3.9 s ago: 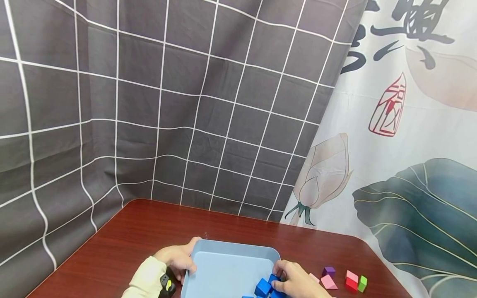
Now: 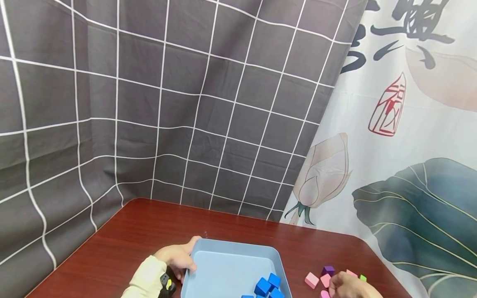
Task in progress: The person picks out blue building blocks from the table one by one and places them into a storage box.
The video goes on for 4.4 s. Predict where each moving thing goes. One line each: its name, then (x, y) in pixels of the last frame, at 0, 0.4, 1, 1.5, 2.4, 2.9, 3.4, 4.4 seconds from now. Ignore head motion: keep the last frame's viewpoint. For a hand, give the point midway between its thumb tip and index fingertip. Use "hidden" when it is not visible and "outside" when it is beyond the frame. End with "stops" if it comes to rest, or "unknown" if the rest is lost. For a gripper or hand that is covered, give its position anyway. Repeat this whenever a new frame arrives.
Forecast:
blue cube block: hidden hidden (322, 289) (309, 285) (293, 274) (292, 268) (288, 263) (277, 265)
light pink cube block: (312, 280) (309, 278) (307, 275) (304, 274) hidden hidden hidden hidden
pink cylinder block: (325, 295) (321, 290) (315, 282) hidden hidden hidden hidden hidden

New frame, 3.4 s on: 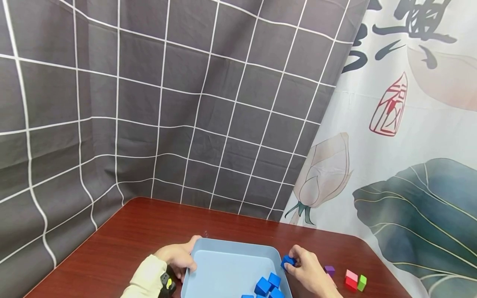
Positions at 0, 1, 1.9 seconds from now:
blue cube block: (288, 263) (277, 265) (276, 269)
right hand: (289, 265) (278, 267) (276, 275)

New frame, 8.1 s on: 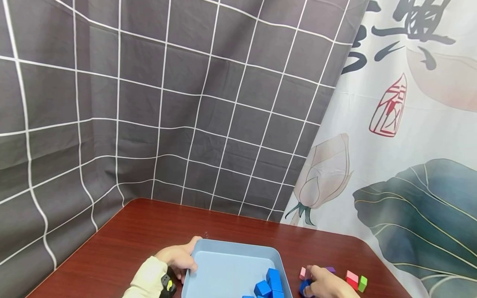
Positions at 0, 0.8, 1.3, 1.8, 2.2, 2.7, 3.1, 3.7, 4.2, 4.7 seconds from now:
blue rounded block: hidden (291, 271) (285, 269) (277, 272) (273, 274) (267, 275) (259, 278) (252, 282) (252, 288) (253, 291)

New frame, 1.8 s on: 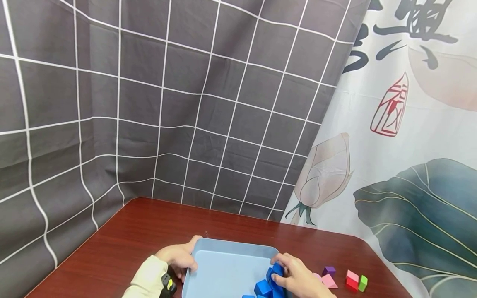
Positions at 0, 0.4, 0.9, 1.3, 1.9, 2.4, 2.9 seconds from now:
blue rounded block: (277, 272) (273, 274) (267, 275) (259, 278) (253, 281) (252, 288) (253, 290)
right hand: (273, 273) (270, 276) (265, 274) (257, 278) (251, 282) (249, 288) (251, 290)

